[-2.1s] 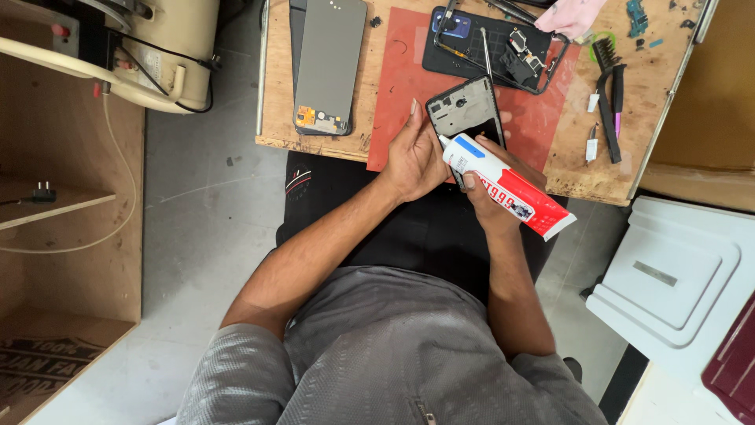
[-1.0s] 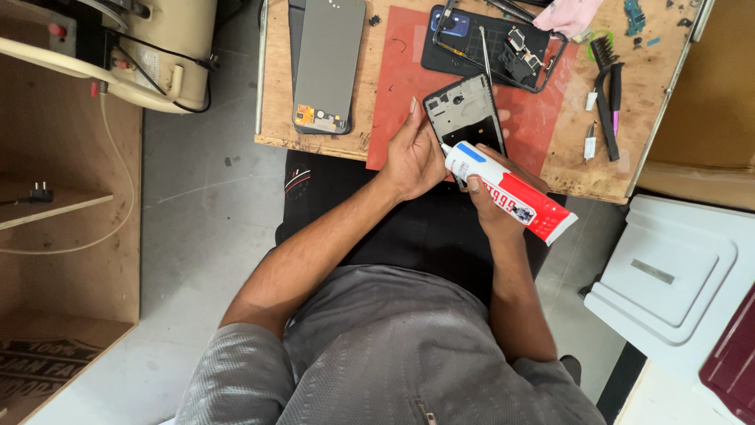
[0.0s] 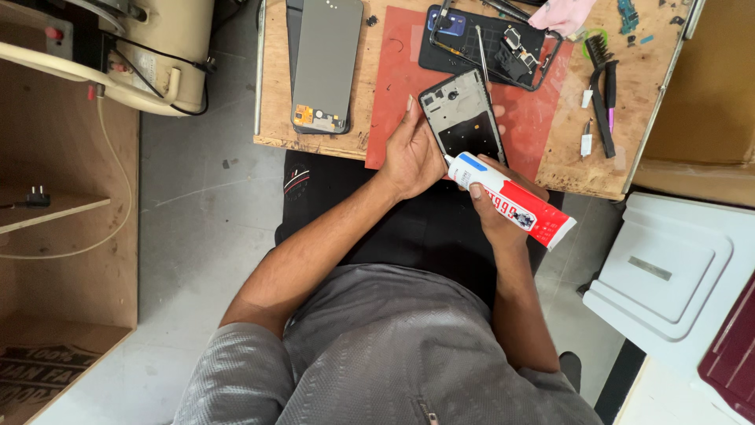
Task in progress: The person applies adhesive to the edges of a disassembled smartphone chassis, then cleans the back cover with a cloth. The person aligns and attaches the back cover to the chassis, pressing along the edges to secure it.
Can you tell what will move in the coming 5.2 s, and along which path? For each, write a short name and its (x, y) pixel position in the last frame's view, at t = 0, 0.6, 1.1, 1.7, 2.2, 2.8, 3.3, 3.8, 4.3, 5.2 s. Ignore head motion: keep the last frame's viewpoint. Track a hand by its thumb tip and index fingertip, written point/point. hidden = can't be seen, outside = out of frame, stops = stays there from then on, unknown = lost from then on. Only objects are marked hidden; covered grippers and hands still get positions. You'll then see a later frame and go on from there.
red and white glue tube: (511, 197) (515, 201) (521, 204) (526, 206) (529, 208) (532, 210) (536, 211) (541, 212) (561, 210) (615, 197)
left hand: (408, 93)/(480, 89) (408, 93)/(479, 86) (406, 90)/(478, 82) (404, 89)/(476, 79) (404, 89)/(476, 78) (406, 89)/(476, 78) (407, 89)/(477, 79) (408, 88)/(477, 77) (402, 86)/(473, 81) (393, 85)/(476, 80)
right hand: (471, 182)/(484, 157) (474, 186)/(487, 163) (480, 189)/(491, 167) (485, 192)/(495, 173) (488, 195)/(497, 176) (493, 197)/(501, 180) (496, 200)/(502, 184) (500, 202)/(506, 183) (520, 201)/(525, 184) (637, 203)/(587, 178)

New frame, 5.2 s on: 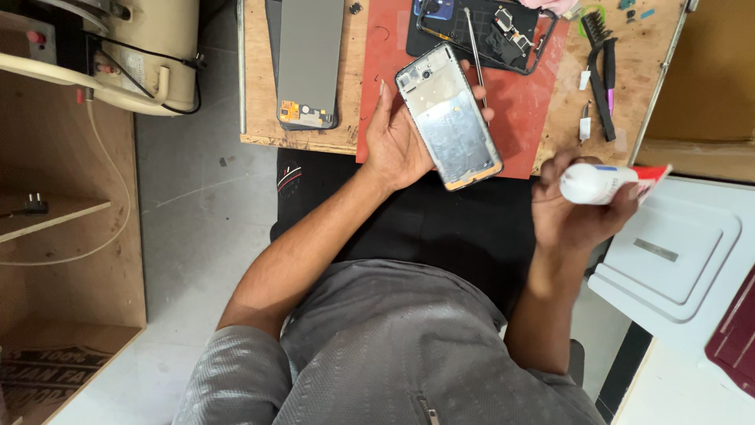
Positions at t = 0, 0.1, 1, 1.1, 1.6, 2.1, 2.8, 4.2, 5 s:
smartphone chassis: (449, 117) (441, 125) (386, 149) (392, 148) (389, 146) stops
red and white glue tube: (611, 183) (625, 178) (420, 94) stops
white glue cap: (584, 80) (584, 80) (584, 80) (585, 76) (499, 128) (490, 128) stops
left hand: (377, 78)/(462, 67) (379, 76)/(461, 72) (348, 121)/(409, 94) (355, 120)/(414, 95) (350, 116)/(411, 95) (347, 114)/(407, 91) (349, 114)/(404, 94) stops
right hand: (636, 188)/(584, 164) (641, 169)/(604, 147) (555, 87)/(564, 76) (565, 86)/(581, 88) (492, 134)/(501, 122) (484, 132)/(491, 120) (483, 129)/(488, 119) stops

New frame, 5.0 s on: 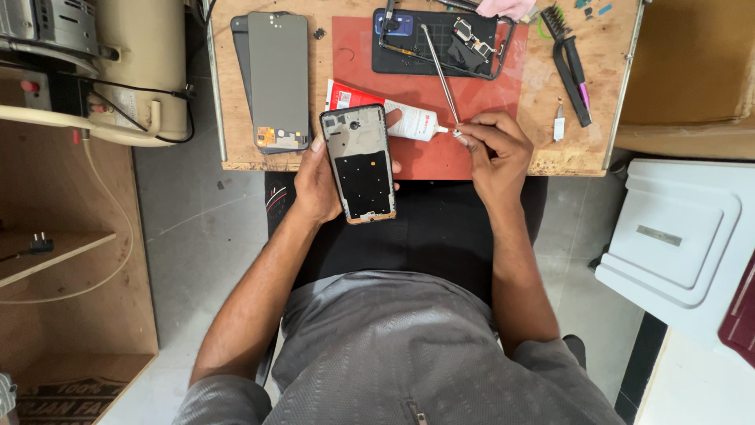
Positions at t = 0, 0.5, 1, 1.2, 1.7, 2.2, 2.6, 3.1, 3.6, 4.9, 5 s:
smartphone chassis: (360, 164) (362, 164) (362, 165) (361, 165) (363, 164) (366, 165) (364, 170) (370, 173) (368, 173) (368, 145) (383, 147)
red and white glue tube: (385, 112) (385, 112) (384, 113) (383, 113) (384, 112) (389, 112) (600, 36) (627, 8) (622, 11) stops
white glue cap: (458, 135) (449, 132) (448, 132) (447, 132) (447, 132) (448, 132) (625, 96) (622, 73) stops
silver tweezers: (441, 76) (441, 76) (441, 76) (441, 76) (441, 76) (441, 76) (441, 76) (441, 76) (445, 74) (429, 133) (439, 135)
left hand: (318, 137)/(375, 115) (322, 139)/(376, 117) (324, 138)/(379, 118) (322, 137)/(379, 120) (321, 138)/(379, 120) (326, 138)/(380, 118) (321, 144)/(383, 121) (328, 148)/(391, 127) (330, 150)/(388, 131) (324, 142)/(364, 97) (340, 142)/(368, 87)
right hand: (462, 133)/(461, 121) (447, 139)/(461, 124) (450, 136)/(452, 124) (445, 142)/(450, 124) (443, 144)/(457, 119) (444, 139)/(449, 128) (619, 87)/(618, 92) (610, 92)/(631, 66) (454, 88)/(463, 87) (392, 155)/(404, 92) (397, 154)/(411, 90)

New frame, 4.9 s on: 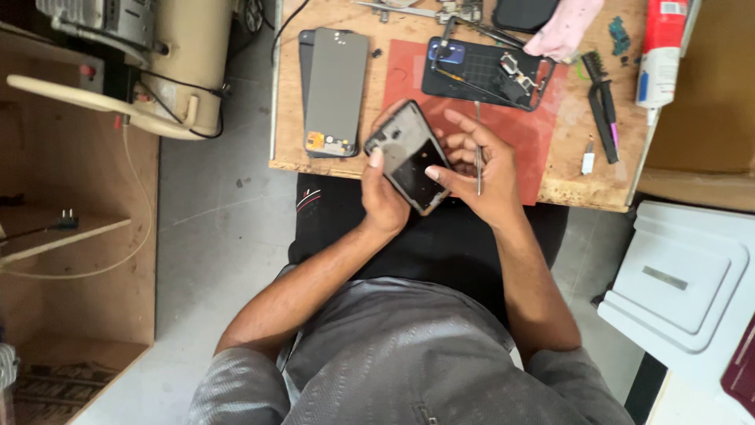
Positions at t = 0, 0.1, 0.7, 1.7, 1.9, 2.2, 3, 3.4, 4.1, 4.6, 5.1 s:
smartphone chassis: (410, 158) (425, 162) (450, 153) (470, 196) (471, 197) (470, 197) (476, 192) (464, 174) (471, 153) stops
silver tweezers: (479, 153) (486, 156) (538, 159) (525, 244) (525, 245) (533, 239) (660, 262) (624, 216) (551, 198) (548, 198) (597, 200)
left hand: (374, 151)/(412, 113) (391, 153)/(418, 105) (441, 162)/(448, 135) (461, 212)/(469, 188) (461, 214)/(468, 190) (463, 213)/(468, 195) (463, 202)/(471, 178) (468, 167)/(484, 145) (458, 150)/(471, 121) (456, 152)/(474, 118) (449, 135)/(448, 112)
right hand: (431, 170)/(449, 112) (437, 169)/(456, 111) (508, 149)/(530, 101) (496, 210)/(510, 206) (494, 212)/(508, 206) (499, 204)/(513, 197) (637, 229)/(641, 219) (589, 186)/(602, 183) (525, 174)/(533, 173) (521, 174)/(528, 172) (575, 172)/(579, 172)

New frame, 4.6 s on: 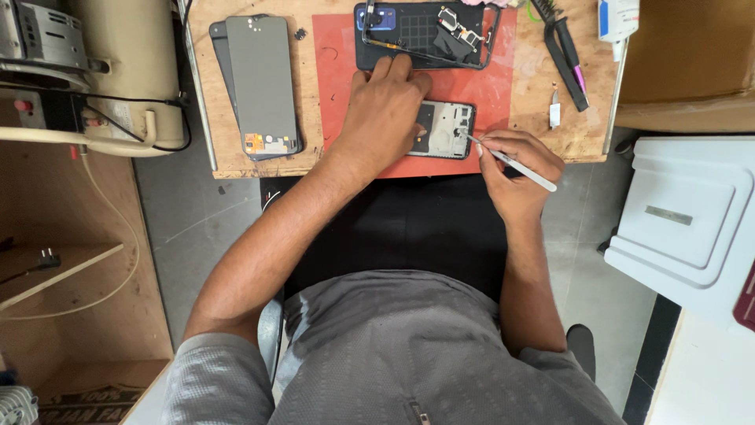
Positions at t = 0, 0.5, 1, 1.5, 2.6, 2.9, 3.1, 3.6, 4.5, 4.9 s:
smartphone chassis: (425, 129) (420, 125) (412, 126) (414, 126) (483, 112) stops
silver tweezers: (511, 163) (562, 157) (500, 140) (494, 145) (630, 186) (587, 220) (573, 222) (562, 219) (559, 215) (558, 214)
grey-backed phone display panel: (262, 85) (262, 85) (263, 73) (265, 68) (400, 146) (409, 156) (412, 162) (409, 166) (410, 164) (415, 166)
left hand: (412, 129)/(423, 90) (394, 114)/(386, 89) (300, 81)/(230, 55) (288, 83)/(233, 47) (404, 158)/(342, 81) (402, 164)/(360, 98) (404, 173)/(366, 102) (409, 175)/(363, 105) (416, 183)/(363, 105) (427, 194)/(369, 99)
right hand: (480, 141)/(487, 139) (535, 131)/(540, 129) (485, 141)/(472, 119) (481, 144)/(467, 126) (717, 226)/(623, 154) (557, 196)/(602, 179) (539, 200)/(571, 188) (529, 190)/(555, 183) (524, 195)/(550, 188) (521, 191)/(552, 181)

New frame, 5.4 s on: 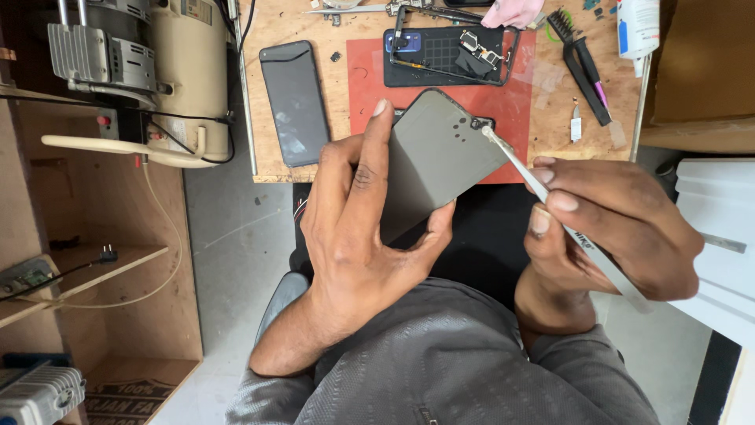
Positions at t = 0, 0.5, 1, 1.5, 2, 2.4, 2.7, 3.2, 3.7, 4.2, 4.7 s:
silver tweezers: (566, 221) (566, 223) (567, 224) (630, 223) (559, 215) (667, 225) (657, 170) (648, 174) (658, 185) (660, 108) (591, 134)
grey-backed phone display panel: (425, 168) (425, 169) (424, 170) (424, 168) (421, 169) (412, 169) (339, 206) (358, 219) (364, 226) (262, 140) (300, 132)
left hand: (442, 199)/(380, 107) (444, 203)/(382, 112) (445, 204)/(388, 111) (439, 199)/(383, 110) (439, 199)/(386, 109) (424, 235)/(392, 111) (284, 243)/(412, 147) (299, 255)/(427, 170) (309, 269)/(433, 175) (293, 159)/(231, 90) (328, 157)/(268, 97)
right hand: (533, 204)/(559, 198) (531, 203)/(555, 197) (532, 203)/(559, 197) (612, 211)/(640, 200) (529, 202)/(556, 192) (646, 232)/(647, 199) (666, 211)/(645, 190) (655, 203)/(640, 186) (662, 206)/(665, 174) (619, 167)/(671, 71) (595, 126)/(622, 89)

